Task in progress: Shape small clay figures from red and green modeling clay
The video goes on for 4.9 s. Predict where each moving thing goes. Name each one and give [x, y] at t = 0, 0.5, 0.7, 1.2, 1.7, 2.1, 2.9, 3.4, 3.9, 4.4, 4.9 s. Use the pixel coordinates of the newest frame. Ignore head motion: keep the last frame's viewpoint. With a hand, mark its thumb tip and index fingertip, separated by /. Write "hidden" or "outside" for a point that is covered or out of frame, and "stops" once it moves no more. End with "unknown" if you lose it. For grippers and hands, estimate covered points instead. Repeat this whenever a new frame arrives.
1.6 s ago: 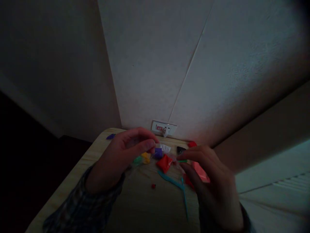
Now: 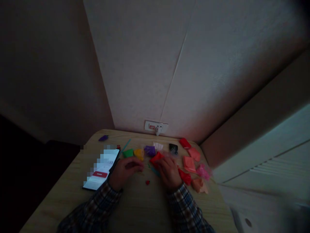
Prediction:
small green clay leaf: hidden hidden hidden hidden hidden hidden [149, 147] [159, 138] [164, 147] [168, 150] [176, 152]
left hand: [143, 168]/[142, 167] [143, 166]/[143, 166] [143, 167]/[141, 166] [144, 167]/[143, 166] [145, 164]/[144, 163] [156, 144]/[150, 147] [156, 151]/[153, 147] [150, 146]/[162, 139] [154, 161]/[163, 147] [158, 169]/[168, 146] [152, 154]/[156, 151]
right hand: [159, 165]/[154, 164] [160, 165]/[155, 165] [160, 165]/[155, 165] [160, 166]/[155, 165] [160, 166]/[155, 165] [193, 151]/[183, 150] [172, 159]/[160, 152] [177, 150]/[169, 142] [172, 150]/[170, 150] [171, 151]/[170, 153] [180, 152]/[177, 158]

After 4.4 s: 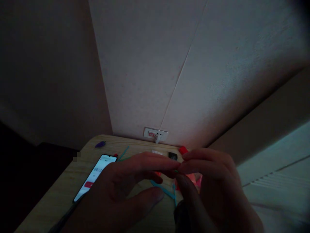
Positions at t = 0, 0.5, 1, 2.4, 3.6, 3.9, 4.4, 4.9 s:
small green clay leaf: [175, 171] [185, 174] [172, 174] [162, 179] [162, 181] [160, 180] [157, 180] [160, 184]
left hand: [164, 192]/[177, 168] [157, 173]/[163, 172] [146, 163]/[153, 169] [151, 171]/[158, 178] [155, 173]/[161, 178] [154, 172]/[157, 185] [152, 174]/[153, 182] [158, 181]/[158, 186]
right hand: [178, 171]/[178, 174] [189, 175]/[186, 181] [176, 173]/[175, 179] [169, 178]/[167, 181] [167, 179]/[165, 184] [167, 181]/[166, 183] [168, 180]/[164, 178] [165, 183]/[162, 186]

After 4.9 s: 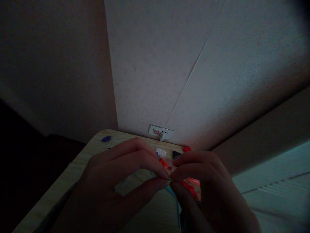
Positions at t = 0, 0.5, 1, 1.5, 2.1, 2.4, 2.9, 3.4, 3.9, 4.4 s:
left hand: [167, 177]/[167, 182] [168, 180]/[169, 177] [160, 175]/[160, 184] [159, 173]/[161, 175] [159, 174]/[161, 179] [160, 175]/[159, 179] [144, 166]/[143, 171] [137, 168]/[139, 169] [136, 168]/[138, 169] [136, 167]/[136, 168]
right hand: [174, 180]/[171, 182] [174, 179]/[170, 185] [193, 181]/[179, 181] [206, 188]/[185, 176] [187, 178]/[173, 176] [190, 180]/[181, 173] [178, 180]/[168, 177] [164, 187]/[159, 181] [160, 189]/[157, 182] [153, 191]/[151, 183]

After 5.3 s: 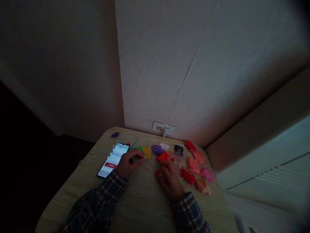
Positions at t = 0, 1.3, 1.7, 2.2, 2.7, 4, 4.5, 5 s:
small red clay fruit: [157, 173] [158, 170] [157, 170] [161, 169] [189, 138] [171, 133] [170, 134] [169, 136]
left hand: [143, 159]/[143, 159] [154, 174]/[154, 174] [154, 174]/[154, 174] [154, 175]/[154, 176] [161, 148]/[161, 150] [170, 144]/[166, 150] [171, 146]/[162, 152] [174, 149]/[162, 152]
right hand: [159, 175]/[157, 173] [160, 173]/[158, 169] [159, 173]/[157, 169] [162, 171]/[161, 169] [191, 143]/[193, 138] [173, 146]/[174, 142] [171, 146]/[172, 143] [172, 147]/[172, 144]

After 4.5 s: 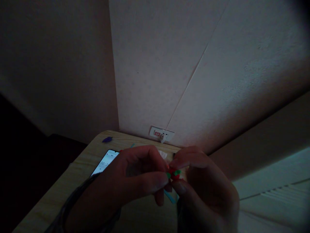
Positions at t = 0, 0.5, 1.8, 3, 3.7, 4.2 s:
small red clay fruit: [175, 174] [175, 175] [171, 178] [177, 174] [183, 181] [183, 182]
small green clay leaf: [169, 175] [169, 177] [169, 179] [173, 175] [178, 182] [177, 182]
left hand: [173, 179]/[161, 185] [178, 186]/[160, 185] [171, 182]/[156, 185] [163, 173]/[158, 176] [170, 178]/[173, 184] [170, 188]/[176, 189]
right hand: [174, 178]/[175, 172] [175, 180]/[174, 173] [169, 182]/[169, 175] [178, 181]/[175, 172] [188, 188]/[178, 176] [186, 190]/[180, 177]

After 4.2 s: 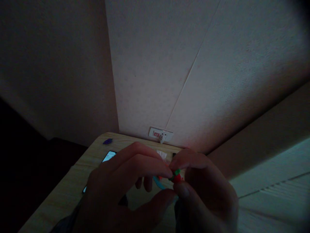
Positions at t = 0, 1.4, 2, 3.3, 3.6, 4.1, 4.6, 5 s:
small red clay fruit: [177, 177] [176, 179] [174, 176] [177, 177] [177, 179] [175, 184] [173, 182] [174, 180]
left hand: [166, 184]/[170, 183] [160, 177]/[168, 183] [159, 174]/[169, 182] [162, 180]/[166, 182] [161, 176]/[164, 179] [158, 178]/[165, 186] [163, 178]/[163, 182] [163, 175]/[161, 176]
right hand: [179, 184]/[174, 172] [182, 186]/[172, 178] [178, 183]/[170, 172] [173, 181]/[174, 173] [175, 187]/[174, 175] [176, 192]/[169, 179] [172, 193]/[170, 181] [168, 186]/[173, 175]

